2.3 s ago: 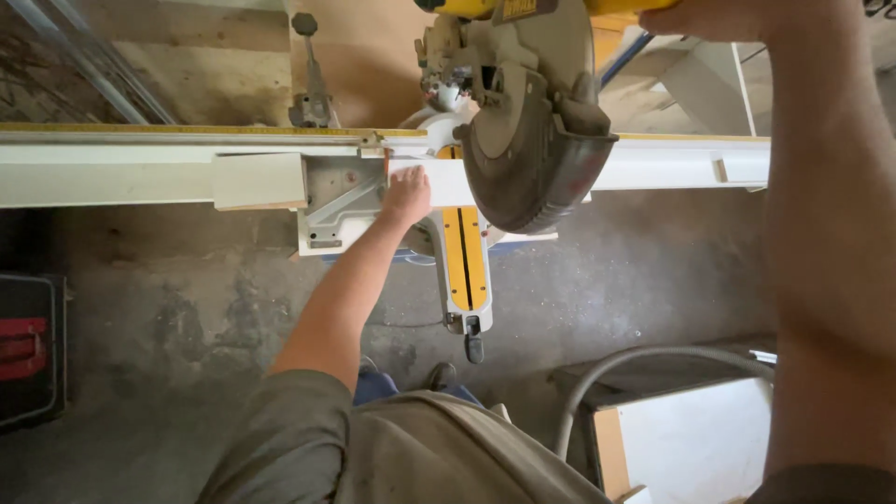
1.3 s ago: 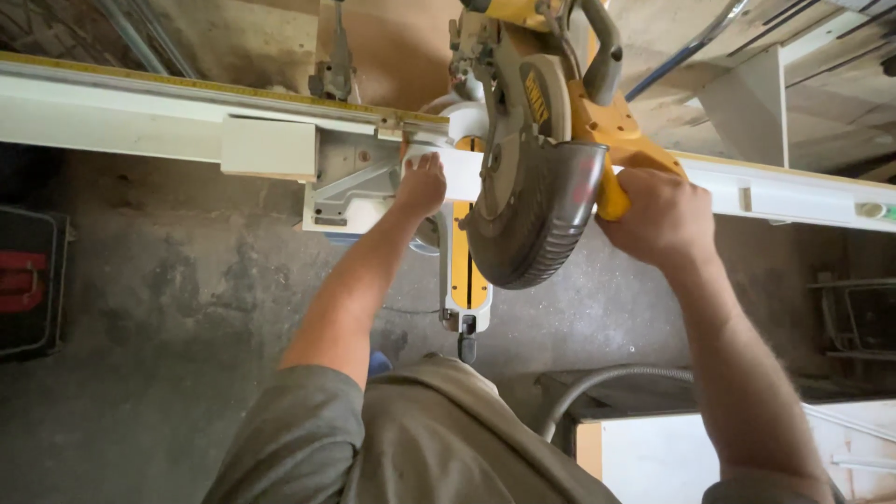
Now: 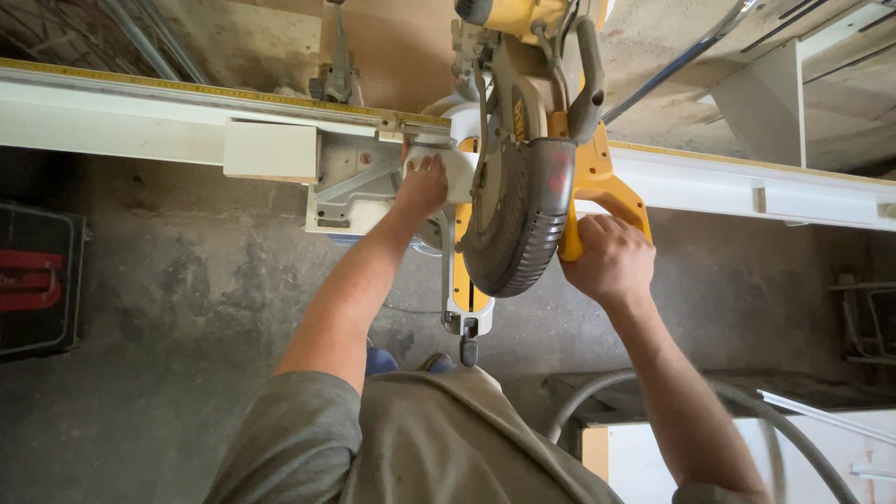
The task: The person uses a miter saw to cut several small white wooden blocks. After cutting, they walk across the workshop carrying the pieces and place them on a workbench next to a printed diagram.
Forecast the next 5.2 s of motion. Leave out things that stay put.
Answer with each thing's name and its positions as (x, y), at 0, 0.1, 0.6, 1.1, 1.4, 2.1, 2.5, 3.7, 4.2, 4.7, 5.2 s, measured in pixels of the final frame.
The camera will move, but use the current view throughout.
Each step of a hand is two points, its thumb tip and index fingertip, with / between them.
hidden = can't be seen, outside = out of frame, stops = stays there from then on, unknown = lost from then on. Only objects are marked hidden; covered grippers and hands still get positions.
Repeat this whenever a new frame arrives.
yellow and grey miter saw head: (529, 168) (530, 167) (529, 168) (531, 165) (525, 158) (524, 155) (526, 154) (532, 160) (548, 133) (554, 126) (558, 131)
white rectangular wooden block: (440, 175) (441, 174) (441, 174) (442, 174) (443, 174) (443, 174) (442, 174) (444, 174) (437, 190) (314, 167) (271, 148)
left hand: (439, 184)/(440, 167) (440, 186)/(440, 166) (442, 190)/(440, 166) (444, 194)/(441, 166) (446, 198)/(443, 166) (444, 198)/(442, 168) (444, 201)/(442, 167) (447, 188)/(444, 168) (444, 219)/(446, 186) (321, 206)/(326, 151) (403, 227)/(413, 203)
right hand: (572, 245)/(581, 243) (572, 242)/(583, 243) (570, 247)/(580, 245) (566, 250)/(573, 249) (555, 259)/(559, 253) (546, 258)/(549, 242) (551, 257)/(548, 244) (572, 247)/(577, 235) (661, 108)/(672, 77) (681, 94)/(702, 66) (675, 97)/(696, 68)

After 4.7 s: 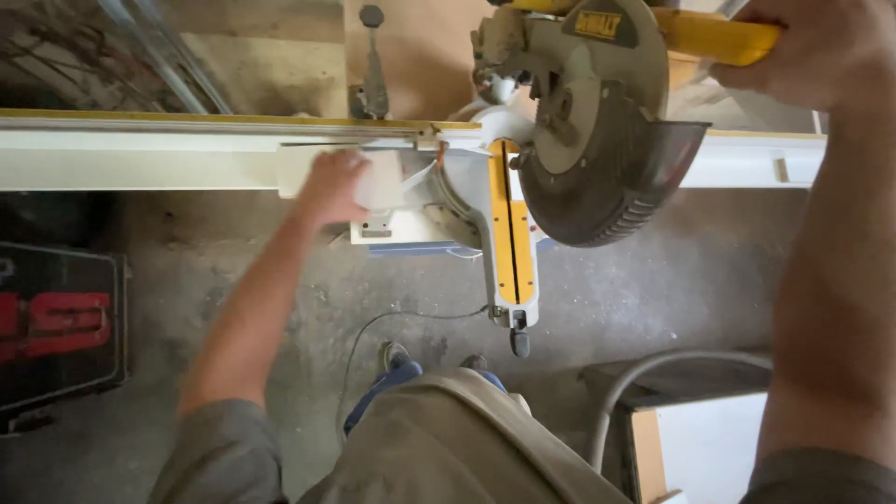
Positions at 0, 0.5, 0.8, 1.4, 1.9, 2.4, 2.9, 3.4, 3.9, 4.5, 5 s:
yellow and grey miter saw head: (595, 115) (604, 118) (607, 107) (616, 108) (614, 111) (594, 135) (581, 150) (579, 152) (580, 149) (574, 148) (573, 148)
white rectangular wooden block: (364, 179) (321, 165) stops
left hand: (371, 216)/(371, 163) (450, 228)/(457, 205) (539, 201)/(543, 161) (503, 200)/(506, 174) (489, 201)/(488, 174) (481, 202)/(469, 163) stops
right hand: (721, 70)/(737, 42) (718, 73)/(735, 45) (715, 63)/(726, 29) (721, 66)/(724, 31) (722, 68)/(726, 39) (662, 152)/(687, 135) (645, 192)/(669, 189) (630, 214)/(646, 218) (629, 213)/(643, 218) (617, 223)/(637, 224) (615, 228)/(631, 227)

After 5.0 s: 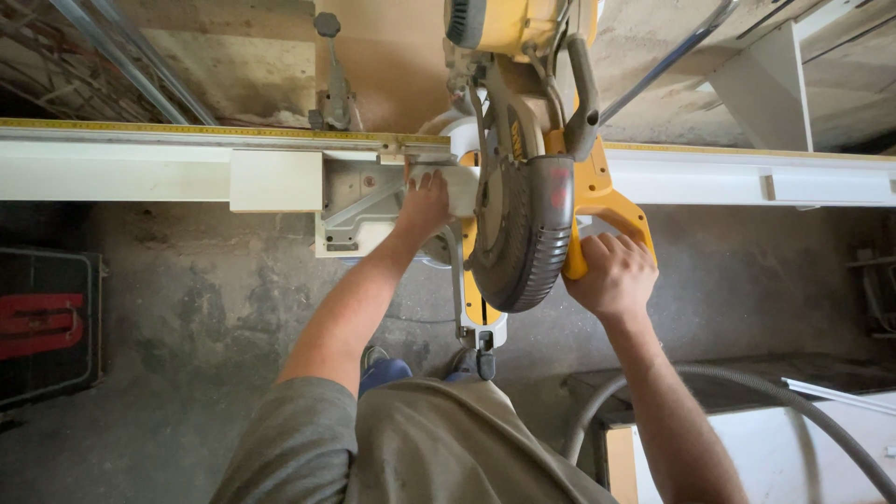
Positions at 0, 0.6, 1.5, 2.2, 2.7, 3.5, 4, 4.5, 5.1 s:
yellow and grey miter saw head: (531, 174) (521, 163) (521, 157) (517, 160) (530, 176) (545, 156) (556, 141) stops
white rectangular wooden block: (442, 190) (442, 189) (442, 187) (439, 189) (441, 193) (423, 248) (271, 179) (264, 178) (264, 178)
left hand: (451, 219)/(442, 180) (448, 219)/(441, 181) (450, 216)/(441, 179) (448, 219)/(439, 180) (448, 217)/(439, 180) (413, 268)/(425, 232) (293, 217)/(287, 151) (499, 234)/(500, 185) (453, 228)/(449, 185)
right hand: (572, 258)/(587, 258) (551, 262)/(555, 250) (550, 260)/(550, 249) (545, 261)/(548, 250) (588, 241)/(585, 233) unknown

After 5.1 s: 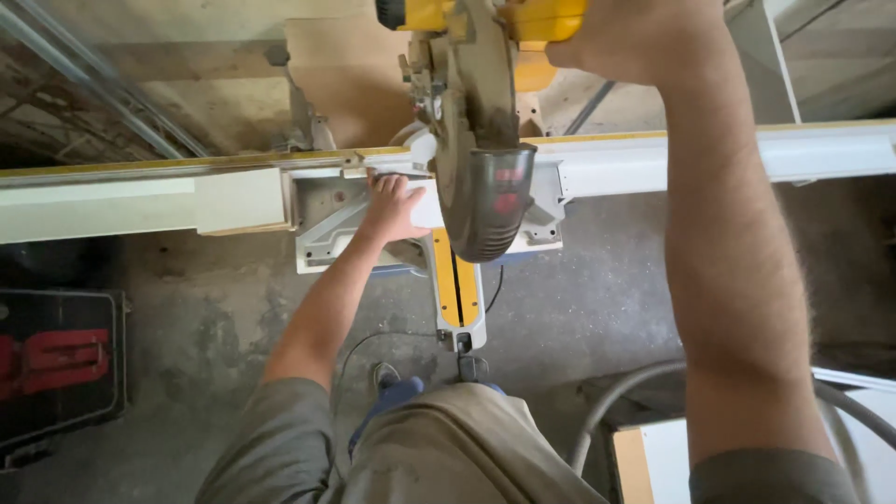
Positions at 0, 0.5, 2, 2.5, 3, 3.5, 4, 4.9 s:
yellow and grey miter saw head: (481, 130) (479, 134) (470, 177) stops
left hand: (430, 235)/(421, 193) (411, 230)/(402, 189) (410, 217)/(410, 201) (412, 215)/(410, 199) (413, 212)/(410, 197) (415, 212)/(411, 196) (414, 214)/(411, 200) (416, 219)/(413, 204)

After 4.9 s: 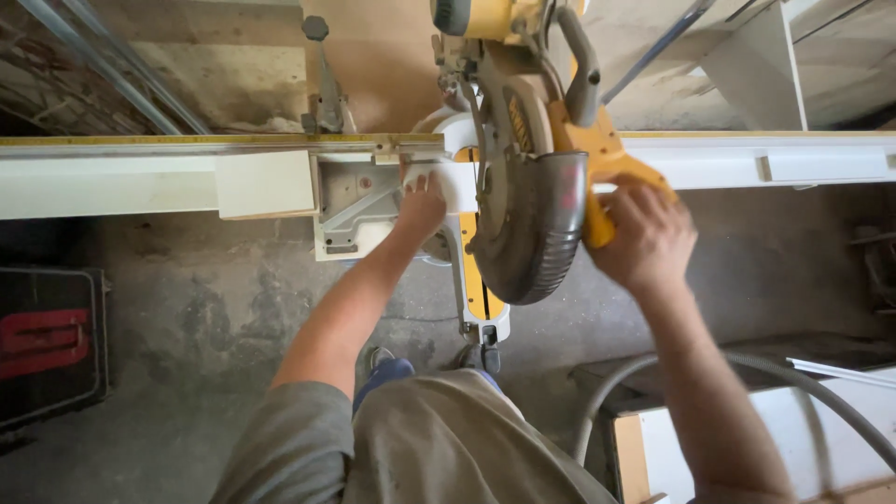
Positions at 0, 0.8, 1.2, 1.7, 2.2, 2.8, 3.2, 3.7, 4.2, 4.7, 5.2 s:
yellow and grey miter saw head: (533, 165) (569, 131) stops
narrow white wooden offcut: hidden hidden hidden (485, 190) (512, 354) (610, 334) (684, 389) (735, 405) (579, 363) (295, 388) (200, 322)
small white square wooden piece: hidden hidden hidden hidden outside outside outside outside (601, 382) (328, 404) (234, 340)
left hand: (438, 203)/(434, 187) (428, 198)/(431, 182) (434, 226)/(433, 201) (426, 346)/(408, 333) (523, 361)/(521, 355) (620, 349)/(613, 350) (701, 389)/(691, 386) (747, 402)/(749, 404) (608, 369)/(582, 350) (332, 382)/(321, 377) (238, 319)/(227, 320)
right hand: (599, 207)/(604, 210) (675, 51)/(728, 11) (544, 186)/(553, 178) (485, 210)/(492, 208) (508, 381)/(511, 374) (614, 433)/(632, 415) (680, 449)/(712, 439) (630, 500)/outside (572, 404)/(597, 372) (368, 399)/(371, 373) (408, 221)/(462, 188)

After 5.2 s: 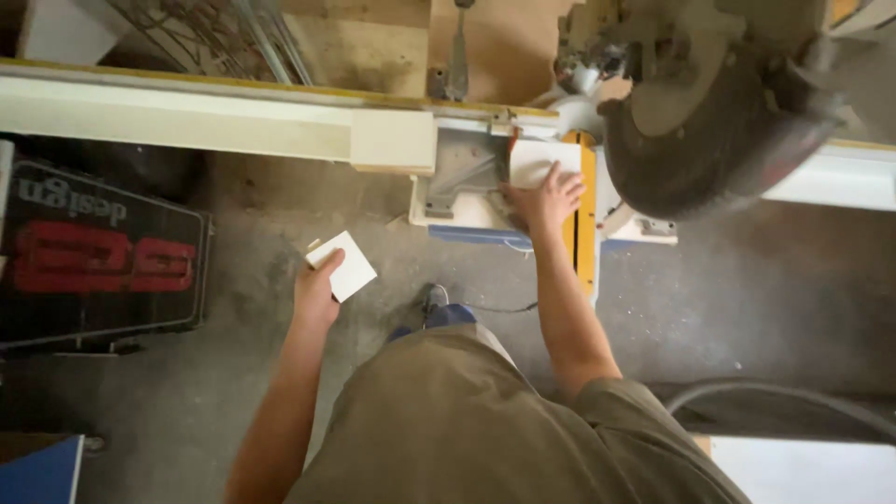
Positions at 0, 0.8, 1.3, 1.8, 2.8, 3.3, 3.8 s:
white rectangular wooden block: (545, 164) (385, 133) (389, 138) (378, 132) (378, 122) (390, 128) (365, 124)
small white square wooden piece: (343, 266) (313, 163) (331, 148) (319, 153) (328, 150) (345, 153) (214, 248)
left hand: (348, 249)/(335, 250) (322, 153)/(329, 156) (342, 138)/(349, 139) (319, 141)/(328, 141) (322, 137)/(333, 137) (348, 142)/(352, 143) (202, 231)/(219, 234)
right hand: (502, 189)/(559, 164) (362, 180)/(407, 135) (416, 160)/(439, 154) (424, 172)/(433, 163) (426, 162)/(428, 163) (447, 162)/(443, 164) (234, 260)/(247, 248)

